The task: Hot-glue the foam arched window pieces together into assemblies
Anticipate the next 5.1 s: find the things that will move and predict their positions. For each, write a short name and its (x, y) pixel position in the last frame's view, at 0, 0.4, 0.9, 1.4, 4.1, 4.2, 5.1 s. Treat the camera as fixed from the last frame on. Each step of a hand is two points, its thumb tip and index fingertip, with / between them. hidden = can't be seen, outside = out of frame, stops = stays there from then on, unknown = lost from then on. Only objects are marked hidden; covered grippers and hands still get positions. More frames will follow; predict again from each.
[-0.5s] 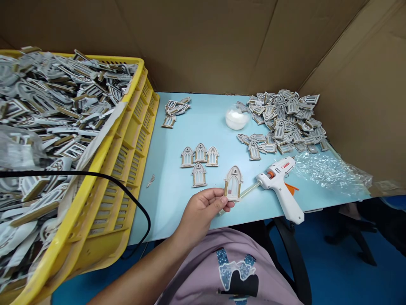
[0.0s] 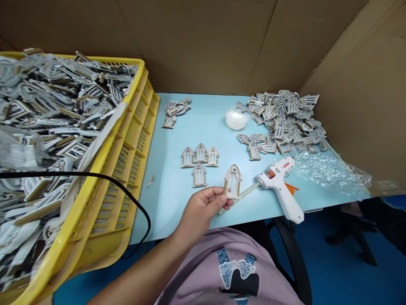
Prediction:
white and gold arched window piece: (233, 182) (245, 187) (247, 198) (232, 185) hidden outside (243, 169)
left hand: (228, 195)/(229, 196) (241, 199)/(242, 201) (243, 214)/(245, 216) (230, 198)/(230, 199) (231, 201)/(238, 184) (232, 200)/(237, 184) (237, 181)/(236, 180)

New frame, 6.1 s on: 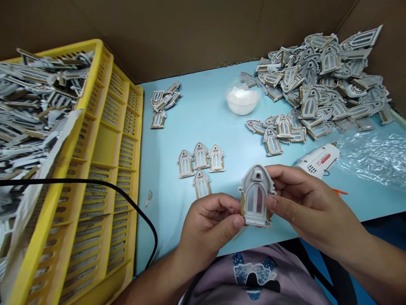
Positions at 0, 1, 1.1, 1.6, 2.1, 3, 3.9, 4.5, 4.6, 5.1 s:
white and gold arched window piece: (256, 197) (256, 202) (257, 204) (262, 209) (267, 217) (260, 212) (239, 189) (249, 185) (250, 186) (280, 147)
left hand: (248, 217)/(244, 216) (252, 226)/(246, 225) (252, 226)/(246, 225) (253, 227)/(248, 226) (253, 231)/(249, 228) (246, 225)/(244, 219) (234, 201)/(234, 200) (245, 198)/(245, 200) (244, 195)/(245, 198) (228, 187)/(230, 164)
right hand: (263, 199)/(257, 173) (264, 185)/(265, 202) (270, 183)/(272, 206) (266, 187)/(262, 174) (282, 199)/(267, 179) (289, 210)/(274, 189) (337, 168)/(352, 140) (259, 202)/(256, 202) (255, 200)/(256, 205) (284, 154)/(295, 160)

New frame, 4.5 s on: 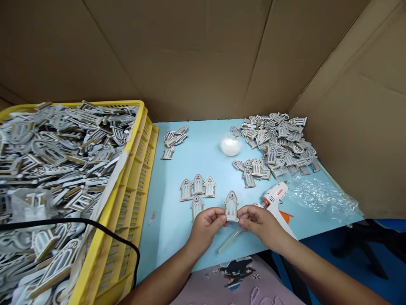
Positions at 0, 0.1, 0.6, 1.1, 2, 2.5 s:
white and gold arched window piece: (232, 207) (232, 207) (250, 184) (260, 187) (232, 179) (232, 179)
white and gold arched window piece: (209, 187) (209, 187) (210, 185) (221, 202) (217, 217) (216, 216)
left hand: (229, 215)/(229, 218) (228, 214)/(229, 217) (218, 209)/(220, 192) (222, 222)/(224, 215) (221, 236)/(215, 204) (224, 232)/(224, 215)
right hand: (237, 219)/(236, 220) (235, 218)/(236, 223) (254, 188)/(261, 192) (263, 190)/(270, 194) (271, 222)/(278, 211) unknown

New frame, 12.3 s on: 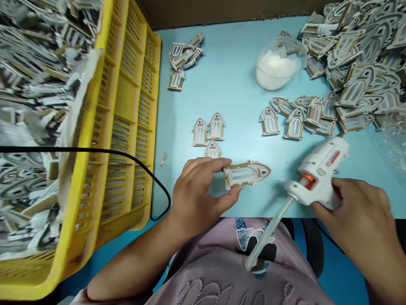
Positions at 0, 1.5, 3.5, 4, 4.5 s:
white and gold arched window piece: (246, 175) (264, 207) (253, 211) (236, 201) (260, 186)
white hot glue gun: (320, 175) (310, 181) stops
left hand: (236, 181)/(231, 164) (256, 223)/(264, 188) (233, 226)/(234, 178) (216, 219)/(206, 168) (235, 206)/(227, 161)

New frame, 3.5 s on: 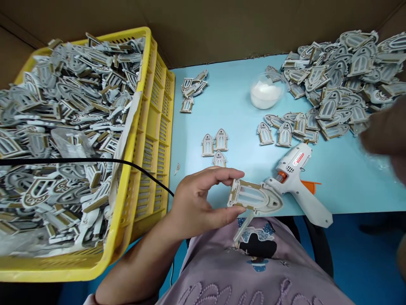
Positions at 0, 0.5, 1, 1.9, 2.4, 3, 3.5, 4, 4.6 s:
white and gold arched window piece: (255, 197) (243, 188) (259, 179) (258, 183) (258, 174) (260, 186) (261, 187) (268, 209) (259, 173)
left hand: (242, 211)/(240, 174) (230, 203)/(222, 167) (242, 195)/(236, 160) (262, 195)/(268, 163) (245, 191)/(241, 154) (256, 202)/(261, 165) (252, 204)/(256, 169) (251, 226)/(247, 177) (253, 194)/(244, 167)

